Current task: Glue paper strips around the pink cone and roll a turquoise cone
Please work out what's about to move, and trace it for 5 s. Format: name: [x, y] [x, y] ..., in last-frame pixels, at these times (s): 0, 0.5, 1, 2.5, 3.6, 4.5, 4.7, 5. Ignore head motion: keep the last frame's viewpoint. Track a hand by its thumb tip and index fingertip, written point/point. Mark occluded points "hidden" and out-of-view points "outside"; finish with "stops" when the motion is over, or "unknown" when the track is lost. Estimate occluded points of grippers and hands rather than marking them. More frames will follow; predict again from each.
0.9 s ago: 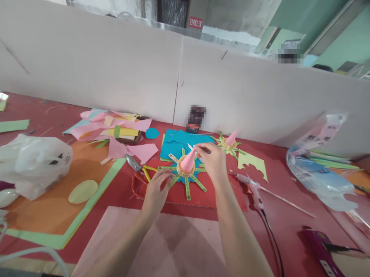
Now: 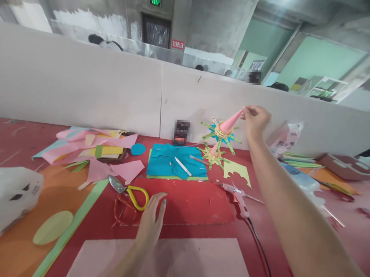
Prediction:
pink paper cone with strips and turquoise base: [206, 148] [221, 133] [215, 148] stops
scissors with red and yellow handles: [125, 195] [125, 195] [125, 195] [109, 198] [100, 199] stops
white pen: [183, 166] [183, 166] [183, 166] [179, 164] hidden [211, 169] stops
whole turquoise paper sheet: [165, 171] [165, 171] [165, 171] [165, 171] [165, 171] [157, 165] [162, 159] [165, 160]
turquoise paper scrap with cutouts: [173, 156] [173, 156] [173, 156] [173, 156] [173, 156] [174, 154] [174, 152] [183, 153]
left hand: [164, 203]/[167, 196] [163, 203]/[166, 196] [163, 203]/[167, 196] [127, 217]/[138, 213] [158, 170]/[152, 164] [144, 171]/[149, 166] [143, 167]/[147, 161] [151, 163]/[152, 160]

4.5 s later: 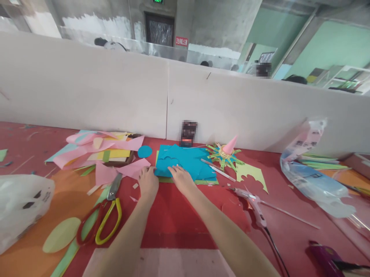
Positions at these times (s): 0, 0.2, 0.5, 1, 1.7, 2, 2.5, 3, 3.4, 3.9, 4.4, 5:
whole turquoise paper sheet: [165, 171] [171, 164] [173, 165] [177, 166] [175, 167] [171, 165] [170, 164] [174, 166] [174, 166] [170, 170] stops
turquoise paper scrap with cutouts: [182, 158] [182, 156] [192, 157] [186, 156] stops
left hand: [152, 175]/[156, 169] [151, 171]/[154, 165] [158, 167]/[159, 163] [162, 164]/[164, 166] [167, 167]/[167, 167] [166, 167]/[166, 171] [168, 167]/[166, 172] [167, 168]/[166, 172] [160, 165]/[162, 166] [160, 168]/[159, 172] [160, 166]/[160, 173] [161, 169]/[162, 165]
right hand: [174, 177]/[168, 168] [177, 174]/[173, 170] [184, 167]/[182, 168] [183, 166]/[183, 172] [183, 167]/[184, 169] [177, 171]/[175, 168] [173, 175]/[169, 169] [178, 171]/[174, 166] [179, 170]/[178, 169] [180, 170]/[176, 169] [176, 174]/[173, 174] [183, 167]/[181, 167]

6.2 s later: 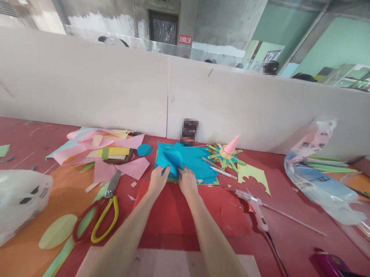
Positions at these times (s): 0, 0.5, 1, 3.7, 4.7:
whole turquoise paper sheet: [170, 162] [157, 149] [158, 155] [177, 159] [177, 172]
turquoise paper scrap with cutouts: [186, 155] [188, 156] [193, 189] stops
left hand: [169, 167]/[168, 175] [158, 158]/[154, 170] [134, 149]/[139, 145] [157, 177]/[154, 165] [154, 189]/[152, 176]
right hand: [181, 173]/[178, 167] [181, 172]/[178, 167] [186, 163]/[176, 164] unknown

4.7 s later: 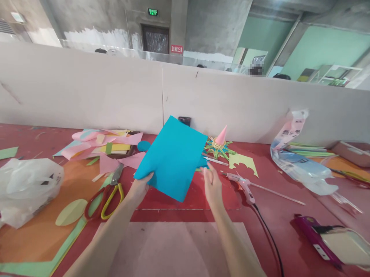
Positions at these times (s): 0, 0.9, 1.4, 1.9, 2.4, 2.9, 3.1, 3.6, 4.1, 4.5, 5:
whole turquoise paper sheet: [173, 158] [196, 162] [185, 176] [181, 178] [172, 180] [172, 179] [172, 178] [174, 177] [170, 186] stops
right hand: [208, 171]/[209, 162] [215, 170]/[214, 174] [208, 173]/[206, 173] [202, 175]/[201, 173] [205, 173]/[201, 171] [195, 188]/[194, 189] [196, 186]/[195, 183] [204, 178]/[204, 180] [197, 180]/[194, 180] [190, 182]/[187, 183] [206, 172]/[201, 175]

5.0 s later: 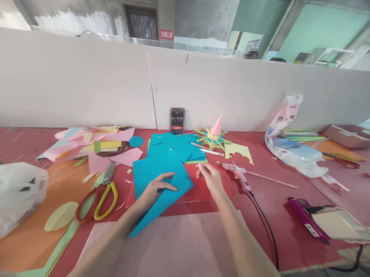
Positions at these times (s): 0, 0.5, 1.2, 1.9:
left hand: [172, 189]/[176, 191] [170, 191]/[174, 189] [167, 189]/[172, 187] [159, 187]/[167, 184]
right hand: [201, 164]/[197, 168] [204, 166]/[200, 164] [196, 182]/[184, 174] [190, 182]/[181, 177]

